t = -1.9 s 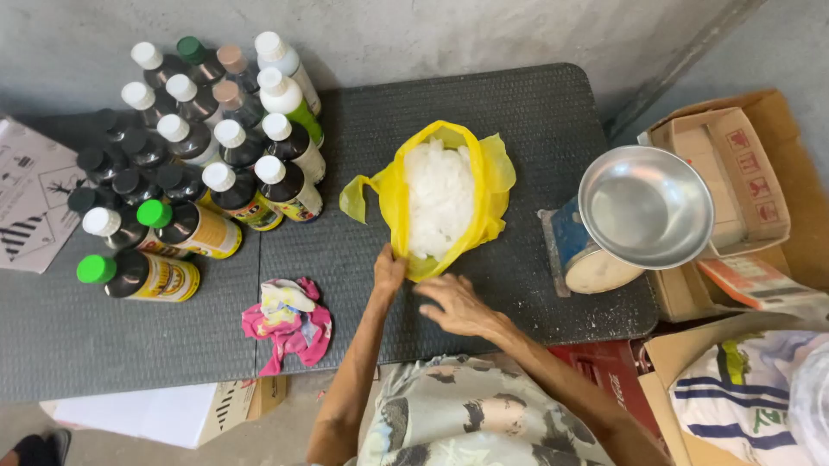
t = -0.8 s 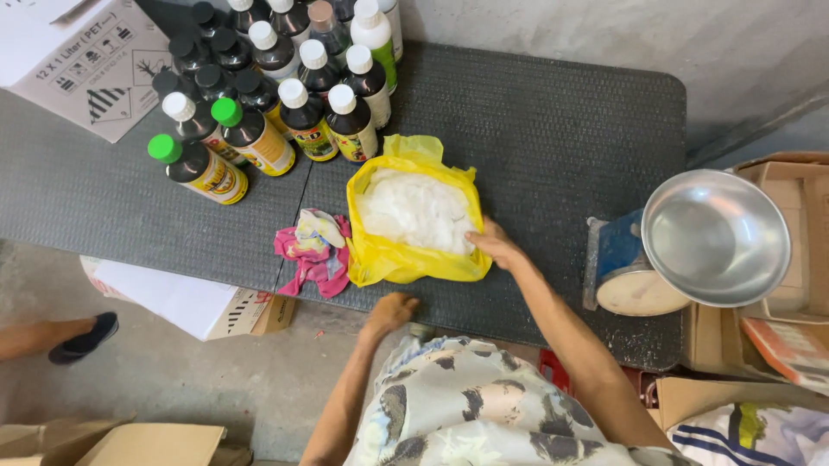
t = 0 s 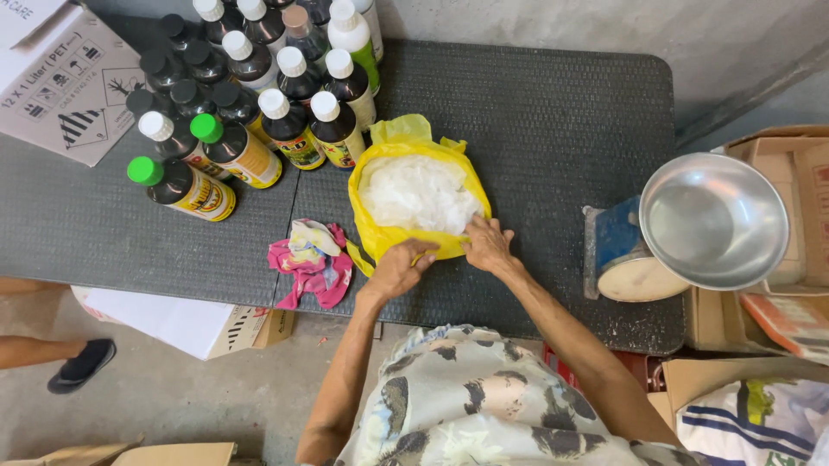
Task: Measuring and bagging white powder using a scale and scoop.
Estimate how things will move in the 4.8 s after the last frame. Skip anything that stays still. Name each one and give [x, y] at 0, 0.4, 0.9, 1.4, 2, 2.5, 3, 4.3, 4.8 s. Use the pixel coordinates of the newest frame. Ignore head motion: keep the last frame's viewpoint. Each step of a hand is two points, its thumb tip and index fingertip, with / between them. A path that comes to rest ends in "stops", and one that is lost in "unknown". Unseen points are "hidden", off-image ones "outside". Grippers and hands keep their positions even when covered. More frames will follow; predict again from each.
small translucent plastic bag: hidden [469, 193] [458, 191] [420, 187] [392, 192] [362, 209] [404, 170] [644, 438] outside
left hand: [434, 261]/[436, 250] [437, 281]/[440, 243] [426, 206]/[417, 181] [370, 186]/[358, 164] [386, 215]/[397, 205] [333, 166]/[341, 137] [392, 158]/[402, 141] [635, 390]/[637, 387] outside
right hand: [466, 244]/[467, 233] [492, 195]/[491, 186] [490, 191]/[487, 180] [456, 210]/[459, 203] [489, 157]/[484, 160] [451, 224]/[448, 213] [482, 182]/[465, 199] outside outside

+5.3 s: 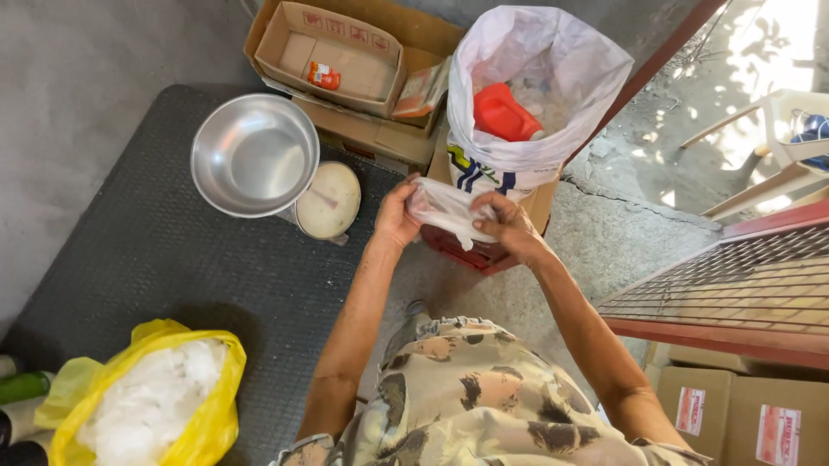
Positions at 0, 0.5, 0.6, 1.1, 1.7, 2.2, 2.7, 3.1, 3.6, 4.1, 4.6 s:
small translucent plastic bag: [448, 211] [451, 200] [447, 194] [394, 120] [423, 168] [414, 157] [362, 197] [357, 204] [376, 216] stops
white woven sack of powder: [531, 98] [531, 98] [531, 98] [520, 97] [505, 144] [516, 124] [503, 132] [503, 132] [518, 130] [517, 116] [509, 159]
left hand: [413, 184]/[418, 178] [431, 187]/[436, 192] [414, 167]/[423, 170] [426, 104]/[400, 101] [457, 176]/[429, 147] [395, 142]/[392, 135] [368, 217]/[359, 203] [363, 216]/[343, 203] [480, 63]/[461, 40] [481, 16]/[475, 28] [474, 87]/[477, 97]
right hand: [473, 225]/[472, 210] [479, 178]/[471, 164] [478, 176]/[471, 167] [497, 177]/[488, 161] [509, 221]/[502, 212] [494, 186]/[486, 177] [380, 220]/[362, 183] [381, 216]/[372, 195] [564, 59]/[583, 41] [569, 33]/[571, 42] [548, 103]/[539, 104]

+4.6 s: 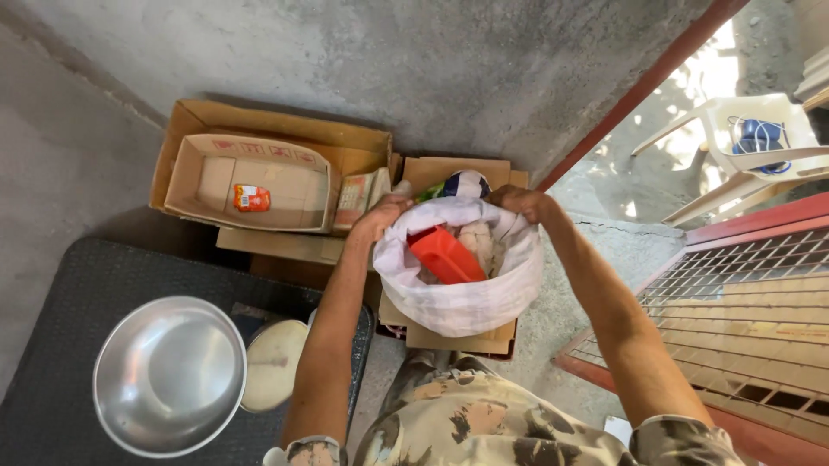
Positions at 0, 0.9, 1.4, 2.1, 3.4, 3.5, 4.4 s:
white woven sack of powder: [460, 259] [450, 252] [461, 258] [459, 249] [449, 245] [447, 245] [432, 258]
left hand: [412, 199]/[417, 206] [472, 215]/[472, 197] [462, 188]/[469, 186] [430, 260]/[394, 214] [389, 263]/[394, 254] [388, 264]/[393, 255] [356, 268]/[348, 260]
right hand: [491, 204]/[483, 200] [534, 230]/[525, 228] [532, 248]/[521, 243] [534, 283]/[524, 296] [493, 291]/[482, 274] [489, 296]/[481, 276] [520, 248]/[519, 236]

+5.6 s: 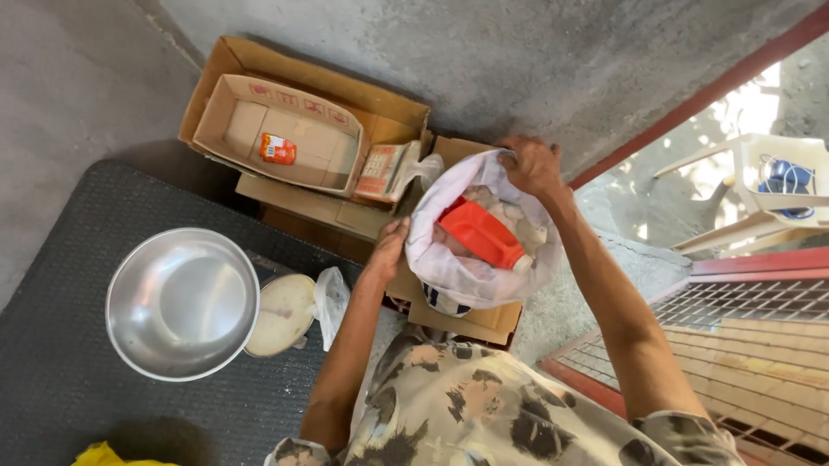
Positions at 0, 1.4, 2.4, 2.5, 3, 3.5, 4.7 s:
small translucent plastic bag: [332, 303] [332, 303] [332, 303] [332, 303] [332, 303] [332, 303] [339, 287]
white woven sack of powder: [482, 233] [484, 224] [481, 225] [477, 225] [479, 228] [476, 236] [466, 249]
red plastic scoop: [482, 233] [536, 228] [536, 226] [541, 242] [501, 238] [516, 243] [563, 256]
left hand: [407, 219]/[416, 221] [507, 162]/[522, 148] [476, 288]/[482, 242] [463, 289]/[470, 265] [466, 285]/[472, 284] [451, 249]/[456, 245] [354, 309]/[326, 300]
right hand: [501, 158]/[499, 145] [531, 270]/[561, 221] [536, 252]/[563, 215] [551, 261]/[563, 234] [506, 254]/[519, 232] [527, 248]/[536, 229] [487, 241]/[477, 225]

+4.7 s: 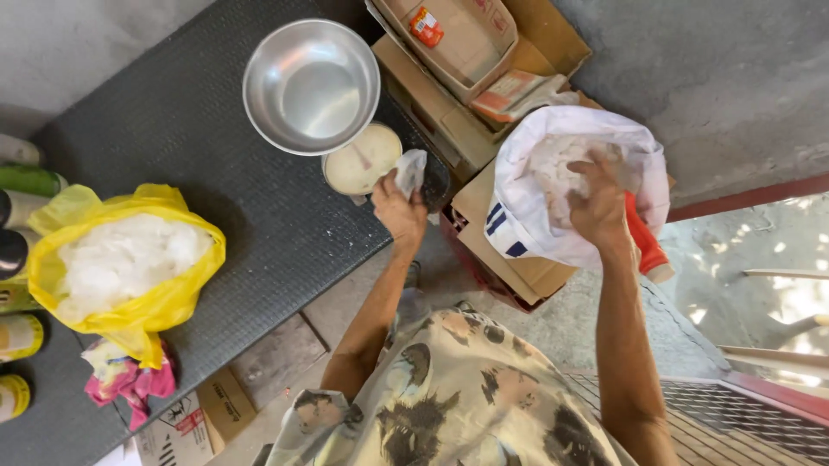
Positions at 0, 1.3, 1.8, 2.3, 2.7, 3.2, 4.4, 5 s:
small translucent plastic bag: [409, 172] [471, 41] [614, 79] [622, 89] [640, 129] [533, 32] [240, 77] [243, 78]
red plastic scoop: [644, 236] [580, 193] [590, 198] [627, 232] [599, 219] [583, 141] [279, 53] [269, 53]
left hand: [417, 190]/[400, 167] [482, 87]/[494, 64] [588, 102]/[605, 72] [589, 99]/[611, 65] [628, 158]/[602, 160] [535, 96]/[561, 63] [261, 86]/[256, 58] [256, 88]/[250, 62]
right hand: [576, 187]/[576, 168] [589, 165]/[615, 138] [589, 213]/[627, 192] [627, 248]/[653, 251] [600, 226]/[614, 230] [582, 152]/[608, 152] [309, 62]/[304, 27] [296, 51]/[283, 45]

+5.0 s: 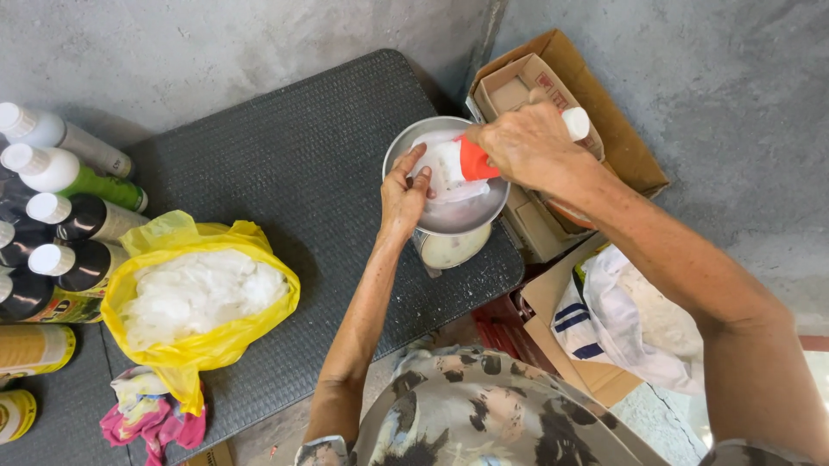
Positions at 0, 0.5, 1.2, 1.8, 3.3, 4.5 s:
small translucent plastic bag: [447, 171] [442, 176] [446, 179] [452, 173] [479, 167] [479, 167]
white woven sack of powder: [635, 321] [635, 321] [635, 321] [635, 321] [678, 301] [711, 309]
red plastic scoop: [482, 157] [460, 174] [479, 170] [489, 151] [751, 359] [753, 334]
left hand: [427, 171]/[424, 147] [420, 168]/[420, 147] [429, 175]/[427, 153] [429, 171]/[426, 149] [650, 270]/[650, 236] [619, 317]/[588, 278]
right hand: [492, 154]/[477, 145] [469, 168]/[461, 161] [487, 170]/[482, 155] [511, 169]/[497, 142] [770, 379]/[795, 369] [774, 348]/[789, 343]

